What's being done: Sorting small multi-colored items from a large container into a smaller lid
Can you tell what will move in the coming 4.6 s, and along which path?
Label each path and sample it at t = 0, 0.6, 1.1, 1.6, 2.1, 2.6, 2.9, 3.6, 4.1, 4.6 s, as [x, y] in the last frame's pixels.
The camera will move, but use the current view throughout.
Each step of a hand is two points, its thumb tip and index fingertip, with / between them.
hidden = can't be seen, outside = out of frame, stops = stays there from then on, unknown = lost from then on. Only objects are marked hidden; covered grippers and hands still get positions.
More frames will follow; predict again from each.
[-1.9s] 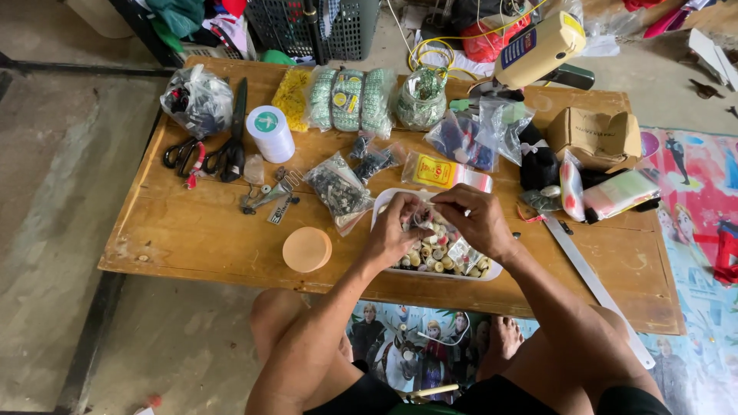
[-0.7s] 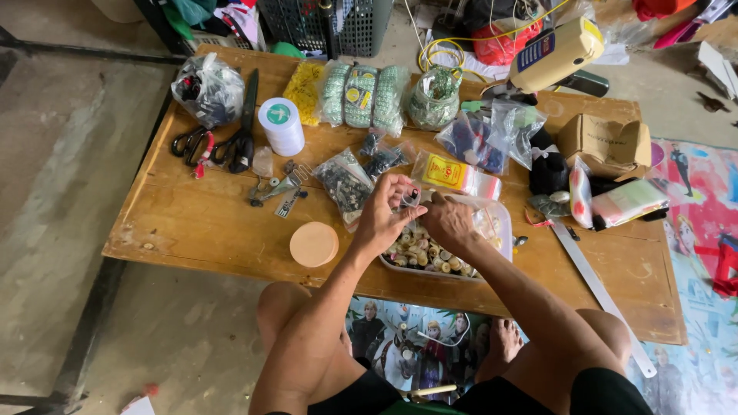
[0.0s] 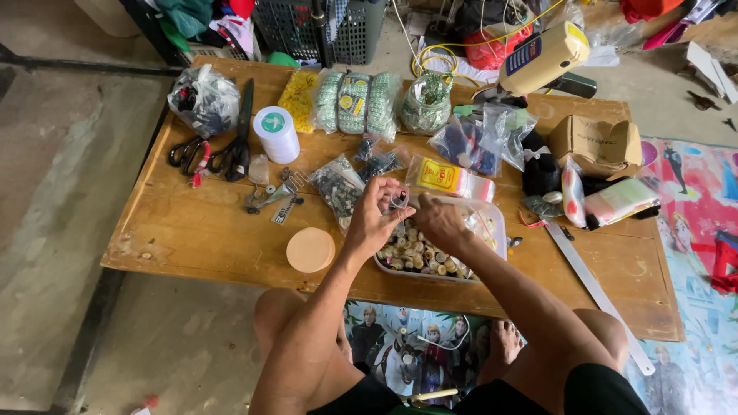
small clear zip bag of dark buttons: [397, 201] [405, 205] [429, 220] [411, 205] [408, 205] [399, 203] [401, 205] [402, 205] [430, 222] [409, 204]
clear plastic packet with white label: [465, 253] [465, 253] [465, 253] [465, 253] [439, 245] [409, 235] [396, 253] stops
left hand: [412, 209]/[396, 185] [420, 217]/[404, 192] [441, 233]/[432, 208] [425, 217]/[410, 193] [423, 214]/[407, 190] [415, 211]/[397, 188] [416, 215]/[399, 190] [417, 216]/[401, 192] [438, 236]/[426, 210] [425, 214]/[412, 191]
right hand: [420, 217]/[421, 217] [439, 197]/[433, 190] [442, 214]/[436, 205] [466, 234]/[464, 222] [424, 234]/[417, 218] [447, 218]/[444, 212] [425, 225]/[427, 225] [432, 229]/[432, 225] [444, 216]/[437, 205] [465, 224]/[459, 215]

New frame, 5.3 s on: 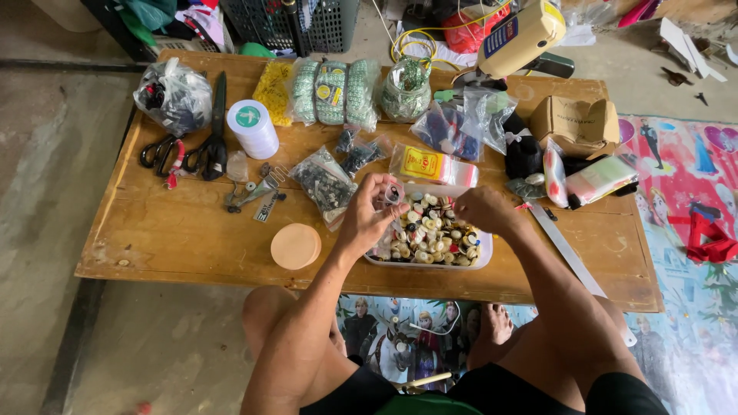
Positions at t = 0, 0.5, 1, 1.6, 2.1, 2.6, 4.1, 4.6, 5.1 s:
small clear zip bag of dark buttons: [391, 196] [395, 197] [396, 197] [401, 204] [402, 205] [405, 207] [399, 201] [402, 204] [402, 206]
left hand: [406, 206]/[392, 180] [411, 208]/[396, 183] [410, 209]/[396, 185] [418, 215]/[403, 192] [419, 217]/[405, 193] [420, 219]/[406, 195] [416, 210]/[401, 185] [419, 215]/[403, 189] [420, 216]/[404, 191]
right hand: [457, 216]/[452, 214] [431, 216]/[425, 208] [446, 214]/[441, 204] [448, 221]/[441, 211] [431, 226]/[430, 220] [443, 200]/[438, 198] [464, 211]/[462, 209] [460, 214]/[459, 219] [465, 215]/[464, 217]

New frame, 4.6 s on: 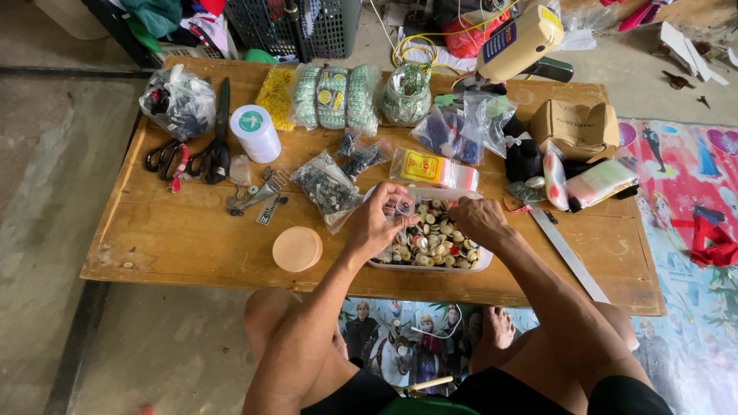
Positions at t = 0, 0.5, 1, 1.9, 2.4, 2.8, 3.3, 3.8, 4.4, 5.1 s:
small clear zip bag of dark buttons: [402, 207] [403, 209] [409, 212] [423, 220] [404, 203] [402, 207] [414, 215] [421, 221] [403, 207] [403, 207]
left hand: [420, 219]/[404, 193] [421, 220]/[405, 195] [427, 223]/[412, 198] [437, 234]/[424, 206] [421, 215]/[407, 191] [419, 216]/[404, 191] [431, 228]/[418, 203] [436, 234]/[425, 206] [419, 217]/[404, 191] [420, 217]/[404, 190]
right hand: [461, 218]/[460, 222] [467, 218]/[466, 220] [465, 208]/[461, 209] [429, 214]/[426, 209] [456, 219]/[454, 218] [453, 218]/[451, 217] [451, 211]/[447, 201] [435, 217]/[429, 206] [443, 219]/[443, 219] [446, 208]/[436, 207]

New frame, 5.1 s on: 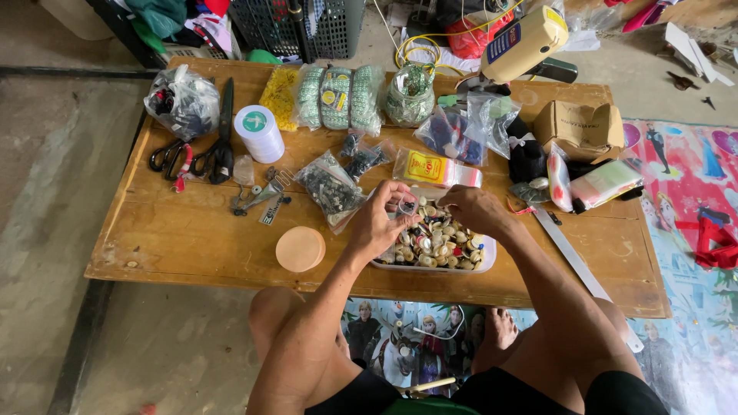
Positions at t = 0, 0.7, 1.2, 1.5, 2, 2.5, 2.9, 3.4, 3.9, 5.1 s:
right hand: [449, 208]/[438, 207] [446, 219]/[442, 222] [441, 218]/[437, 216] [435, 216]/[427, 210] [431, 219]/[425, 214] [430, 224]/[423, 217] [426, 229]/[425, 223] [438, 210]/[435, 202] [445, 198]/[441, 191] [438, 214]/[439, 212]

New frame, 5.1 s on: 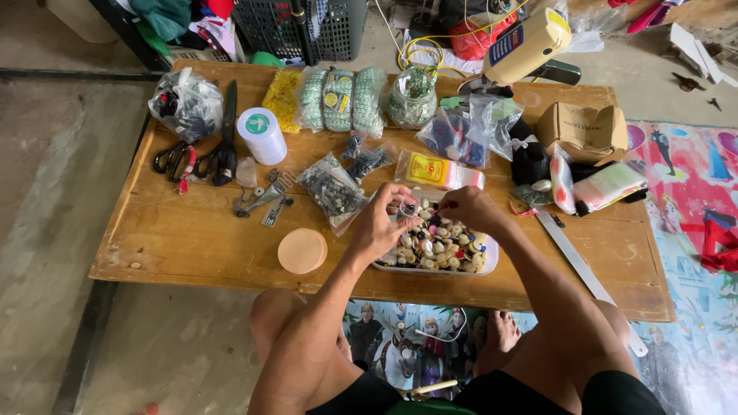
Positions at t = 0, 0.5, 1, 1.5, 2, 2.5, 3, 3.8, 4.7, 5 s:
left hand: [423, 221]/[408, 193] [434, 232]/[421, 205] [425, 212]/[420, 196] [406, 201]/[410, 187] stops
right hand: [441, 216]/[441, 214] [443, 212]/[442, 206] [451, 201]/[449, 195] [457, 217]/[461, 217] [467, 208]/[458, 218] [452, 209]/[448, 212] [472, 194]/[463, 196] [465, 216]/[465, 218] [451, 217]/[444, 214] [469, 215]/[462, 216]

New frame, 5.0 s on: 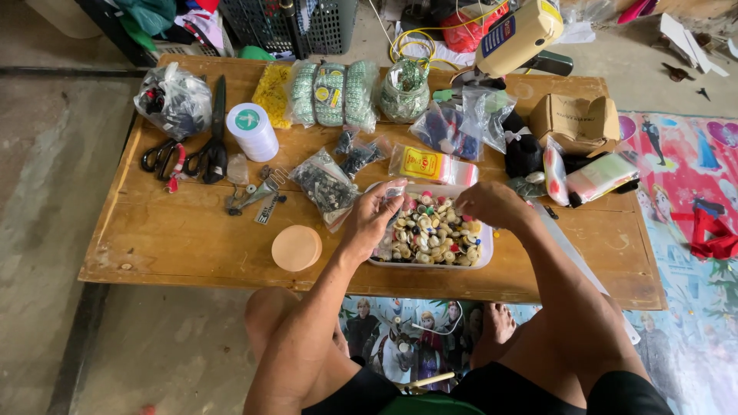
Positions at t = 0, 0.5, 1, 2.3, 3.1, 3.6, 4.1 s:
small clear zip bag of dark buttons: [392, 194] [394, 195] [393, 194] [430, 222] [426, 216] [430, 217] [420, 217]
left hand: [401, 195]/[405, 179] [402, 198]/[407, 181] [402, 196]/[407, 181] [442, 236]/[446, 211] [427, 209]/[432, 204] [426, 205]/[432, 199] [413, 207]/[419, 205]
right hand: [463, 209]/[456, 209] [457, 223]/[443, 223] [459, 241]/[460, 237] [439, 211]/[435, 207] stops

